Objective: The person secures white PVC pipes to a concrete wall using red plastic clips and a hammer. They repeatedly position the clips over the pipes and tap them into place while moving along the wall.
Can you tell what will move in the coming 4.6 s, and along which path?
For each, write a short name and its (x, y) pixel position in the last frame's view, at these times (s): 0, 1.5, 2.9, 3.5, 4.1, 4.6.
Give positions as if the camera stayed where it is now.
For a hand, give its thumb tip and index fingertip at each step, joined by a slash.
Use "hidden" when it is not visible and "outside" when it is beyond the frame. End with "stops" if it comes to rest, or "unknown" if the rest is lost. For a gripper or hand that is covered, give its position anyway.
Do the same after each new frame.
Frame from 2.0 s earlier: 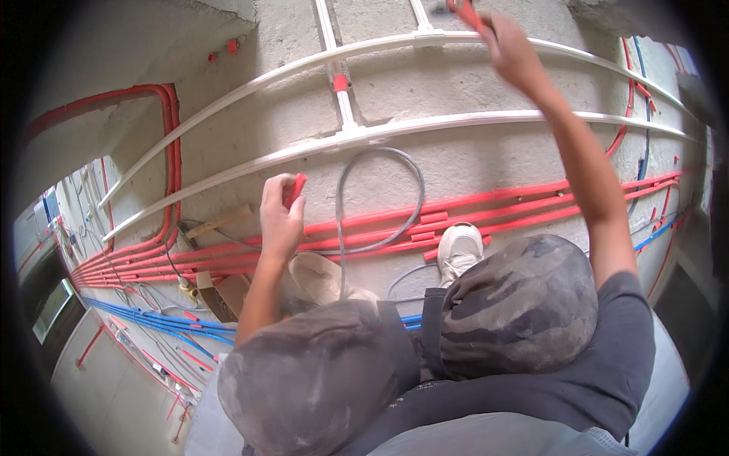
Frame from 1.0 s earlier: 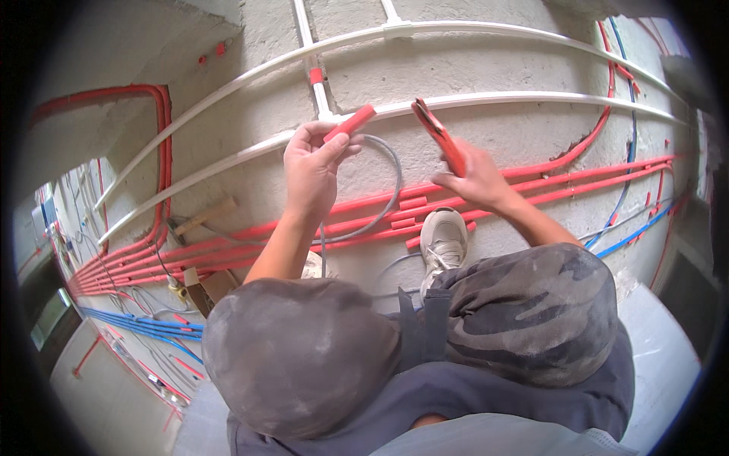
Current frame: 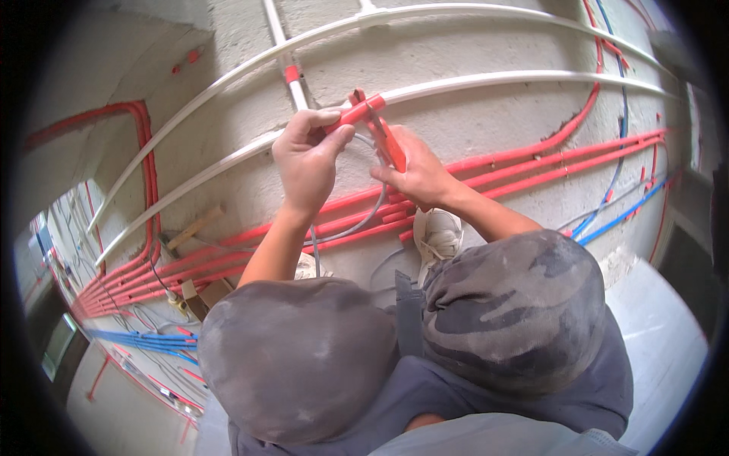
red pipe cutter: (383, 137) (405, 163) (437, 124) (429, 170) (426, 176) (398, 132)
short red pipe piece used as a clip: (357, 113) (383, 131) (408, 142) (390, 140) (392, 144) hidden
left hand: (346, 130)/(340, 120) (379, 135)/(378, 131) (396, 133)/(402, 123) (392, 150)/(396, 107) (392, 152)/(404, 120) (365, 134)/(360, 134)
right hand: (374, 173)/(373, 144) (383, 182)/(388, 183) (421, 159)/(428, 139) (435, 210)/(424, 189) (422, 210)/(423, 202) (406, 158)/(417, 143)

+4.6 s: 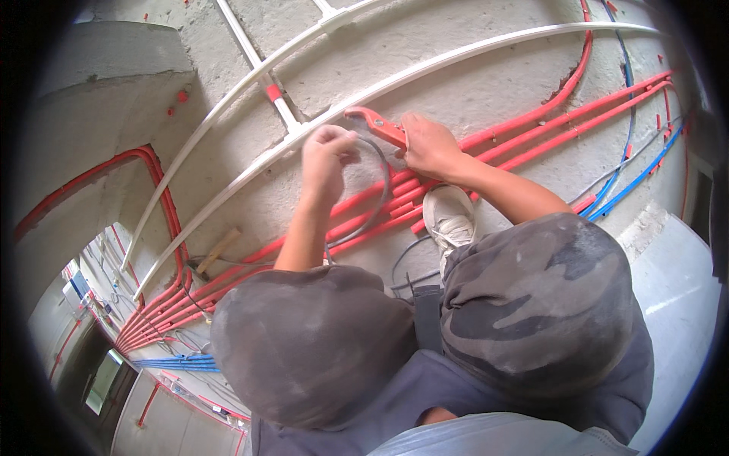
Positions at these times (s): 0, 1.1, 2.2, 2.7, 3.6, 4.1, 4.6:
red pipe cutter: (382, 127) (395, 158) (484, 130) stops
short red pipe piece used as a clip: hidden (347, 146) (335, 149) (358, 153) (398, 161) (394, 167) (391, 167)
red plastic clip: hidden hidden (363, 137) (378, 144) (443, 93) (511, 38) (505, 36)
left hand: (352, 135)/(348, 136) (352, 156)/(350, 133) (353, 141)/(349, 128) (360, 137)/(366, 143) (405, 154)/(396, 123) (387, 160)/(371, 138) (388, 154)/(370, 134)
right hand: (402, 149)/(410, 133) (420, 195)/(397, 170) (392, 153)/(382, 120) (386, 146)/(394, 133) (448, 99)/(445, 90) (508, 38)/(512, 37) (506, 38)/(507, 40)

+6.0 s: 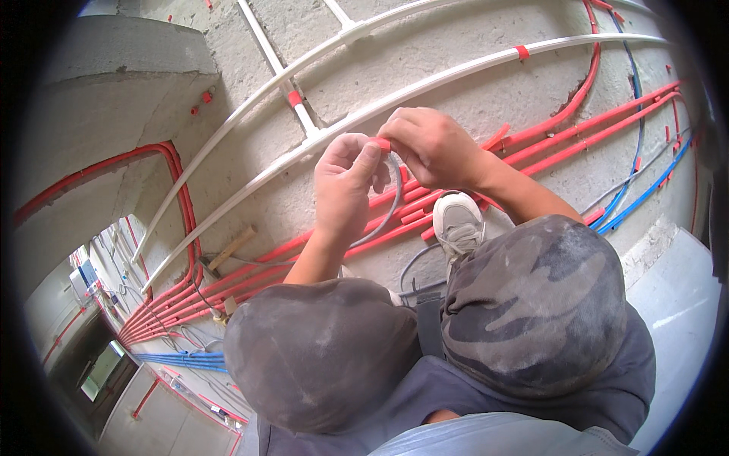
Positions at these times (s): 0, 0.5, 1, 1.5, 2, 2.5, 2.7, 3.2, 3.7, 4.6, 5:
red pipe cutter: (493, 142) (493, 142) (493, 142) (493, 142) hidden hidden hidden hidden hidden (507, 176) (496, 159)
short red pipe piece used as a clip: (382, 145) (365, 157) (279, 179) (270, 171) (270, 170) (279, 165) (278, 167) (267, 179) stops
left hand: (375, 146)/(377, 148) (384, 174)/(363, 158) (282, 187)/(279, 181) (280, 176)/(276, 167) (284, 178)/(277, 163) (292, 174)/(285, 166) (288, 173)/(281, 164) (270, 338)/(266, 334) (273, 315)/(270, 311) (274, 205)/(265, 194) (288, 222)/(274, 212)
right hand: (390, 147)/(392, 140) (387, 139)/(384, 150) (301, 177)/(299, 173) (292, 172)/(287, 164) (295, 171)/(285, 160) (299, 162)/(289, 151) (298, 160)/(284, 150) (455, 137)/(439, 121) (473, 167)/(466, 147) (500, 215)/(510, 198) (517, 190)/(517, 177)

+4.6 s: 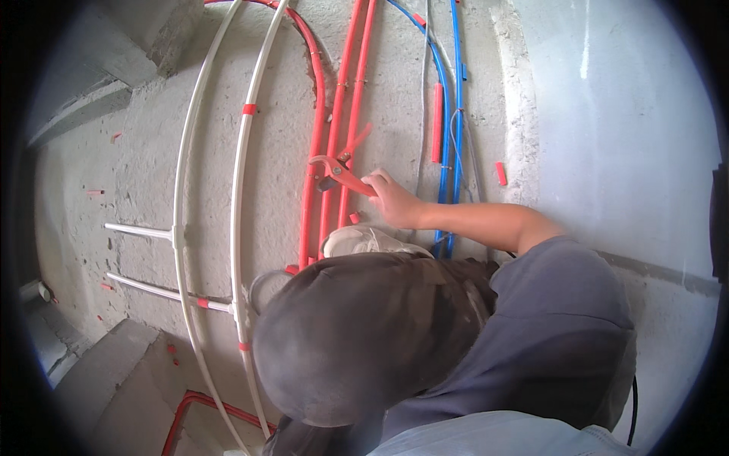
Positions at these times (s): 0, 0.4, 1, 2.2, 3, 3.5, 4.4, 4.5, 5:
left hand: (271, 359)/(261, 359) (291, 358)/(278, 361) (377, 366)/(360, 384) outside outside outside outside outside outside
right hand: (375, 202)/(365, 186) (363, 173)/(356, 164) (191, 244)/(190, 252) outside outside outside outside stops

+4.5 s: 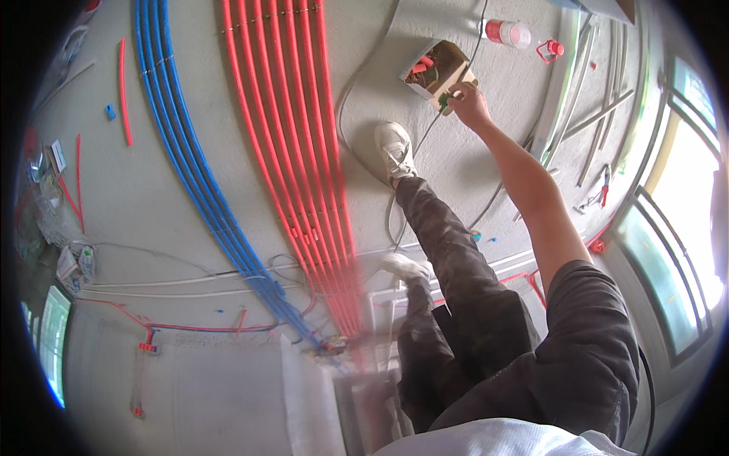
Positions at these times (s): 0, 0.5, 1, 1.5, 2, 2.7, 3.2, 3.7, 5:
bunch of green wall plugs: (445, 100) (448, 79) (338, 437) (309, 449) (326, 441) (335, 432) (339, 424) hidden hidden
left hand: (382, 384)/(383, 379) (396, 378)/(396, 376) (335, 416)/(333, 404) (313, 443)/(311, 438) (325, 440)/(327, 437) (336, 431)/(336, 429) (340, 424)/(340, 421) (361, 418)/(362, 416) (333, 336)/(332, 336)
right hand: (451, 100)/(451, 86) (446, 92)/(446, 77) (358, 417)/(341, 411) (309, 451)/(300, 443) (324, 440)/(326, 436) (330, 428)/(335, 427) (339, 420)/(341, 420) (360, 416)/(359, 414) (364, 351)/(363, 350)

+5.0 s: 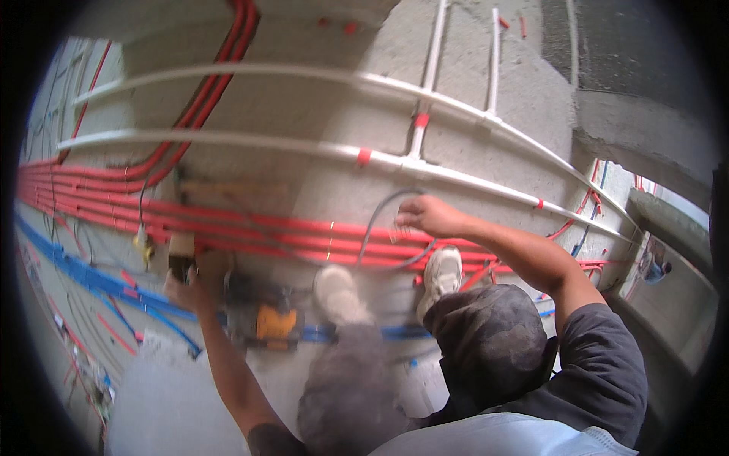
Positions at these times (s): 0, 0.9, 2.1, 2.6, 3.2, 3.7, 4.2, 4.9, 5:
wooden-handled hammer: (230, 189) (230, 189) (450, 189) (431, 206) (424, 206) (424, 200) (400, 190) (384, 186) (409, 198)
green wall plug: hidden hidden hidden (337, 185) hidden hidden (333, 214) (333, 214) hidden
left hand: (191, 268)/(176, 267) (310, 205)/(317, 216) (342, 177)/(339, 172) (345, 174)/(344, 165) (355, 165)/(350, 161) (358, 167)/(348, 160) (336, 150)/(329, 136) (330, 152)/(318, 138) (335, 175)/(311, 164)
right hand: (404, 213)/(409, 214) (389, 230)/(380, 217) (446, 225)/(446, 215) (442, 235)/(438, 225) (434, 236)/(432, 225) (430, 230)/(427, 214) (419, 211)/(416, 192) (409, 207)/(410, 198) (426, 219)/(427, 210)

